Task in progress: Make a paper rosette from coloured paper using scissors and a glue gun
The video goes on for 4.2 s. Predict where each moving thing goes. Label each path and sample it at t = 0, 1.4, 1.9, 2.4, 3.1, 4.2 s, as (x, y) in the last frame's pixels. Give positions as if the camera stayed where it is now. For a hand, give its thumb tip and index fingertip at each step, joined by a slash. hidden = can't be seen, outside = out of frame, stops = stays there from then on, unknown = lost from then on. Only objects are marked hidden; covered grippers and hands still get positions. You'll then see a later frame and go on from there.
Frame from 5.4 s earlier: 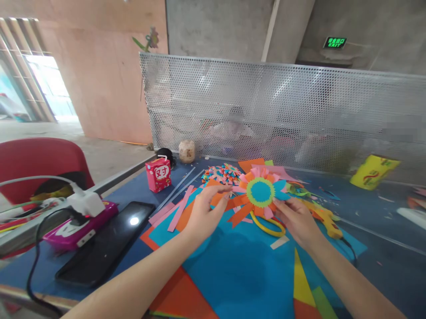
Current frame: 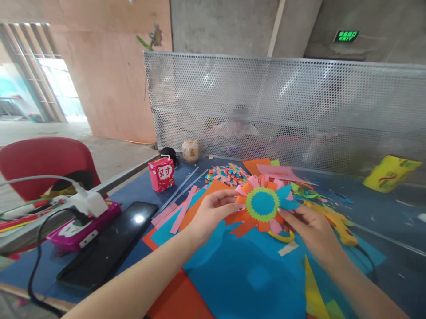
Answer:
paper rosette: (262, 204) (270, 195) (268, 195) (271, 195) (260, 203) (256, 207)
right hand: (276, 209)/(284, 225) (284, 203)/(285, 215) (282, 204)/(284, 217) (284, 204)/(286, 215) (274, 207)/(284, 224) (272, 209)/(281, 226)

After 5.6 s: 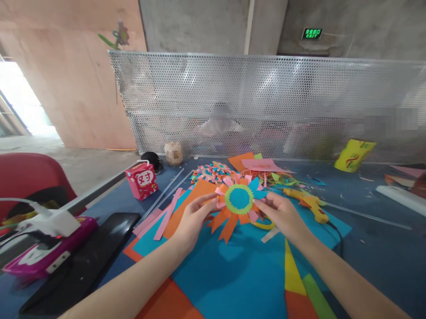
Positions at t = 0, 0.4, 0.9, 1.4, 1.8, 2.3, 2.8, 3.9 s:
paper rosette: (239, 198) (237, 216) (238, 217) (234, 208) (235, 209) (233, 207) (234, 208) (238, 205)
left hand: (218, 199)/(218, 196) (220, 198)/(224, 200) (233, 218)/(228, 203) (222, 202)/(219, 196) (221, 200)/(218, 194) (223, 200)/(219, 197) (224, 203)/(219, 198) (232, 216)/(228, 203)
right hand: (252, 199)/(263, 210) (251, 204)/(263, 212) (249, 206)/(251, 203) (244, 216)/(246, 210) (244, 213)/(244, 209) (244, 213)/(245, 209) (249, 204)/(247, 199) (252, 200)/(249, 196)

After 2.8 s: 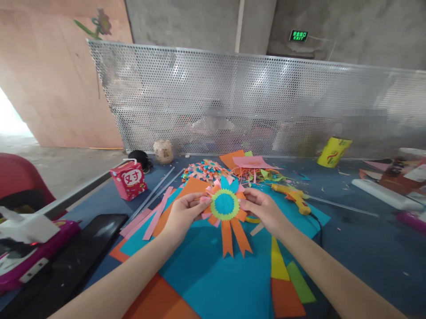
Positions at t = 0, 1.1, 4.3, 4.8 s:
paper rosette: (224, 205) (227, 202) (238, 189) (239, 189)
left hand: (214, 200)/(210, 196) (222, 212)/(218, 200) unknown
right hand: (238, 200)/(237, 195) (241, 196)/(239, 192) (250, 188)/(252, 185) (250, 187)/(253, 184)

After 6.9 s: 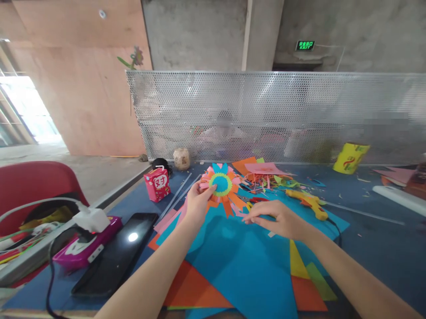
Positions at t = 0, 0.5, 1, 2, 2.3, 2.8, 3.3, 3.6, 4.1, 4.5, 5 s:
paper rosette: (220, 184) (217, 185) (214, 185) (197, 182) (194, 181) (209, 189) (220, 188) (233, 195) (242, 193) stops
left hand: (219, 184)/(209, 182) (219, 183)/(210, 182) (217, 184)/(209, 183) (200, 178)/(192, 180) (195, 178)/(187, 181) (209, 183)/(200, 184) (217, 184)/(209, 182) (231, 192)/(222, 186) (233, 190)/(229, 186) (238, 198)/(230, 191) (234, 195)/(229, 191)
right hand: (253, 219)/(242, 222) (242, 215)/(232, 213) (248, 209)/(239, 187) (320, 228)/(307, 193) (319, 222)/(306, 194) (314, 191)/(301, 192) (258, 197)/(256, 186) (238, 201)/(239, 196) (246, 201)/(248, 199) (245, 202)/(245, 196) (247, 201)/(249, 197)

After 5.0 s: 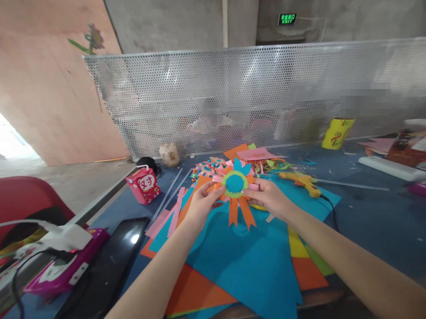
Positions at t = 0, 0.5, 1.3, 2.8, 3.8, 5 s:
paper rosette: (235, 184) (238, 181) (258, 159) (254, 191) (254, 191) hidden
large blue paper sheet: (244, 253) (244, 253) (244, 253) (241, 256) (257, 254) (272, 203)
left hand: (227, 187)/(221, 184) (224, 186)/(216, 178) (197, 175)/(195, 171) (200, 254)/(205, 222) (226, 276)/(236, 225) (229, 276)/(231, 226)
right hand: (240, 192)/(242, 187) (242, 189)/(241, 184) (264, 168)/(262, 163) (249, 300)/(215, 211) (237, 214)/(231, 196) (265, 160)/(258, 166)

